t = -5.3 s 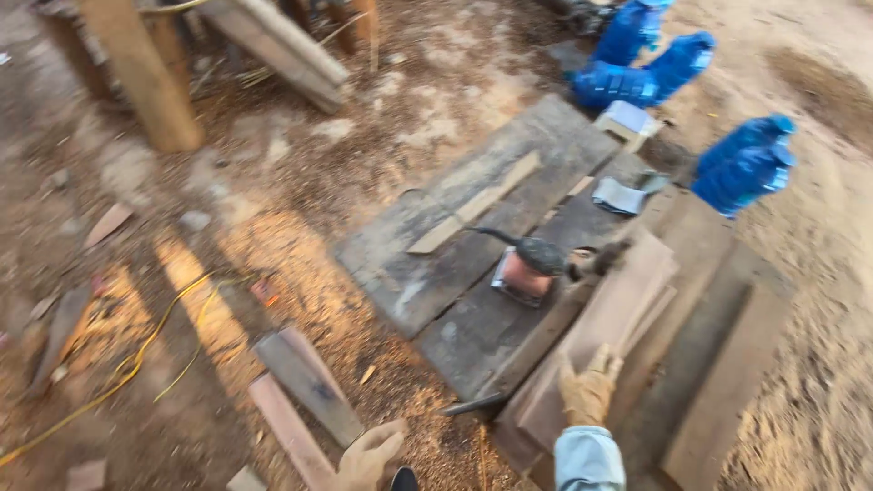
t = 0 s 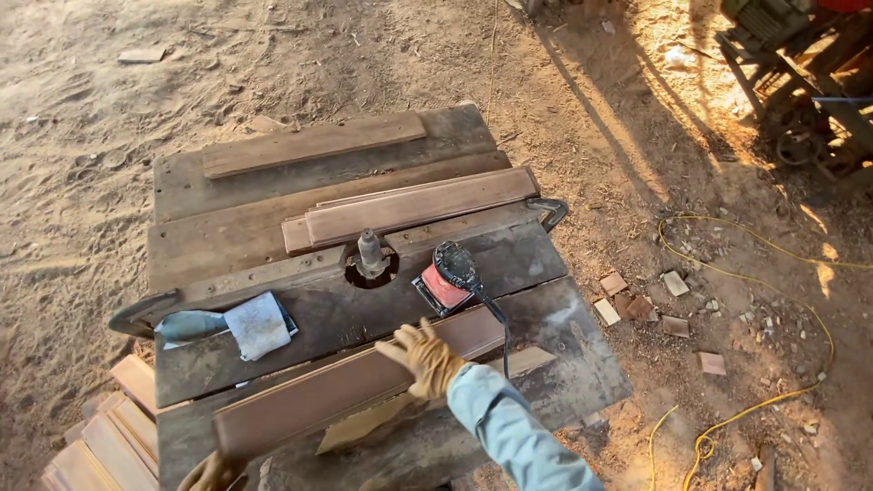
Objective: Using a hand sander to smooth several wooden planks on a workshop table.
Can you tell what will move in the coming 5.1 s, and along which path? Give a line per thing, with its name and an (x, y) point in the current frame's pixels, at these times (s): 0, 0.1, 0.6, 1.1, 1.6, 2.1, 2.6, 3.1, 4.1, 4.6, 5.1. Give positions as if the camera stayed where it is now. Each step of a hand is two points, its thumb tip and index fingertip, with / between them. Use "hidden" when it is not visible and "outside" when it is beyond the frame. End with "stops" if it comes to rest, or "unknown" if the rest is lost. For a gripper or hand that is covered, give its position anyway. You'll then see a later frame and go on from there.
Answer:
red and black electric hand sander: (449, 278) (449, 278) (438, 284) (488, 268) (509, 313) (504, 321) (500, 318) (488, 327) (453, 335) (529, 306) (472, 320)
reddish grooved wooden plank: (362, 383) (385, 373) (377, 367) (409, 359) stops
right hand: (412, 394)/(379, 341) (422, 392)/(392, 337) (420, 280)/(441, 234) (489, 271)/(502, 227) (502, 314)/(516, 273) (499, 329)/(514, 285) (493, 321)/(517, 278) (480, 319)/(503, 286) (442, 321)/(462, 297) (524, 299)/(542, 273) (465, 315)/(481, 277)

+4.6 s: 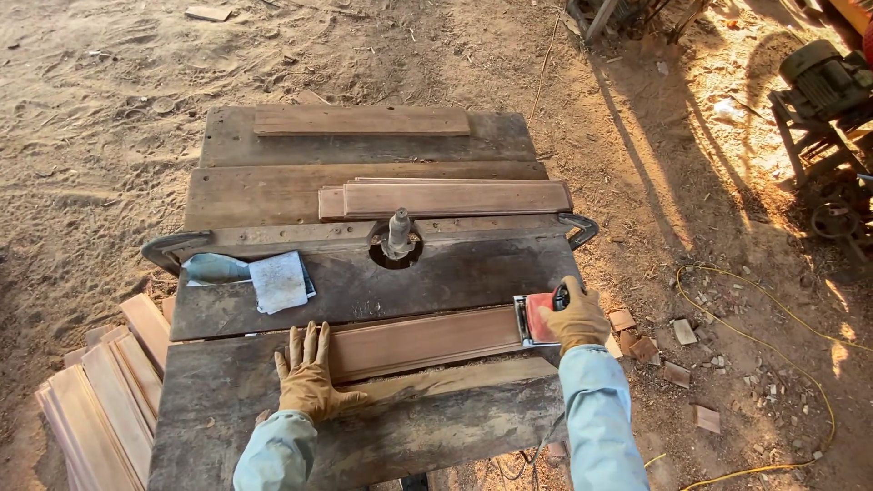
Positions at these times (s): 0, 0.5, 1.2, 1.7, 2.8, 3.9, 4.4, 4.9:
red and black electric hand sander: (543, 316) (486, 319) (376, 336) (525, 319) (355, 350) (538, 298) (480, 319) (384, 339)
right hand: (540, 308)/(562, 286) (481, 312)/(503, 279) (367, 316)/(387, 291) (526, 310)/(545, 281) (347, 328)/(367, 310) (542, 289)/(558, 261) (477, 302)/(494, 284) (376, 348)/(389, 311)

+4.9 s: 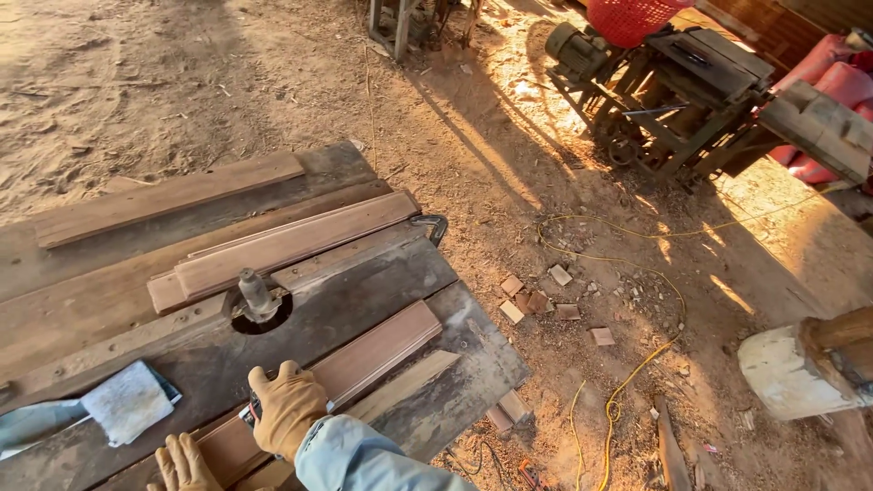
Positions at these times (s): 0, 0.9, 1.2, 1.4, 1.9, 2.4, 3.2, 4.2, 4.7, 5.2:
red and black electric hand sander: (266, 406) (405, 316) (412, 312) (387, 329) (264, 409) (289, 388) (421, 311) (297, 389) (355, 340) (388, 324)
right hand: (260, 420)/(263, 375) (400, 303)/(404, 273) (410, 304)/(416, 269) (385, 321)/(389, 283) (249, 389)/(265, 356) (277, 369)/(291, 342) (419, 302)/(422, 268) (285, 374)/(301, 346) (348, 325)/(361, 298) (385, 311)/(395, 285)

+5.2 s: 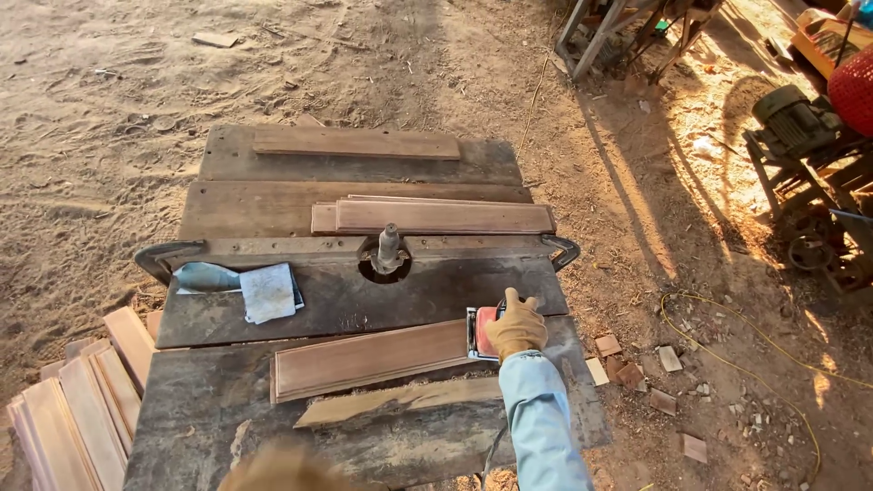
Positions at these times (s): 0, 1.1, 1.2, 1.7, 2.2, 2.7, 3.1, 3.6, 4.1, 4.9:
red and black electric hand sander: (488, 329) (486, 324) (507, 322) (517, 326) (417, 343) (331, 361) (429, 335) (514, 326) (568, 347) (663, 387)
reddish grooved wooden plank: (402, 352) (402, 352) (402, 352) (402, 352) (402, 352) (402, 352) (402, 352) (424, 348) (442, 359) (427, 376)
left hand: (395, 441)/(370, 373) (383, 404)/(350, 330) (383, 406)/(350, 331) (379, 406)/(349, 332) (330, 418)/(276, 348) (316, 436)/(279, 347) (333, 402)/(291, 335) (416, 371)/(402, 323) (428, 374)/(412, 346) (440, 373)/(441, 379)
right hand: (490, 316)/(508, 296) (489, 307)/(503, 287) (510, 306)/(524, 284) (519, 320)/(532, 288) (412, 328)/(431, 298) (327, 338)/(343, 315) (427, 317)/(445, 298) (519, 321)/(531, 287) (571, 344)/(593, 307) (662, 393)/(707, 354)

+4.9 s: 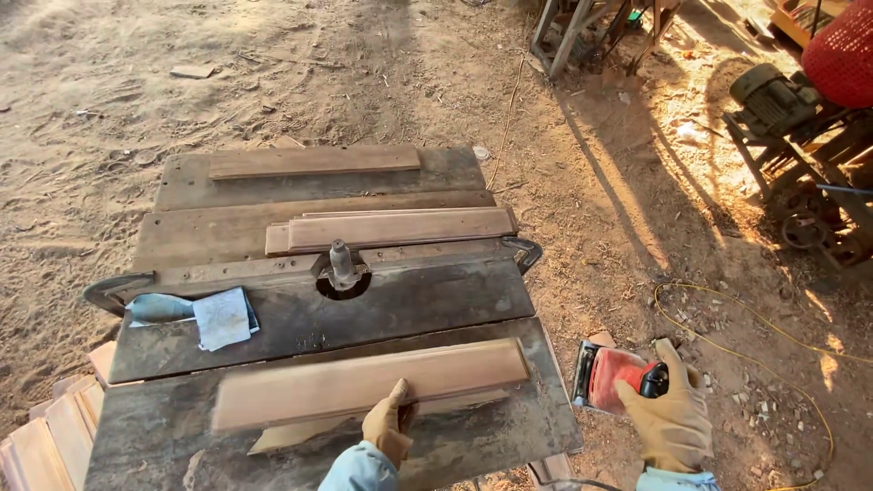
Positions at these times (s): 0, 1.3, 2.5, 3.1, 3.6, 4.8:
red and black electric hand sander: (621, 379) (467, 348) (455, 332) (498, 323) (418, 343) (491, 324)
reddish grooved wooden plank: (372, 386) (371, 358) stops
left hand: (400, 380)/(403, 385) (358, 425)/(321, 344) (351, 420)/(314, 340) (353, 422)/(316, 341) (340, 420)/(293, 341) (333, 426)/(290, 346)
right hand: (620, 385)/(664, 341) (470, 342)/(484, 300) (458, 324)/(471, 287) (502, 317)/(513, 277) (415, 330)/(431, 296) (496, 315)/(511, 276)

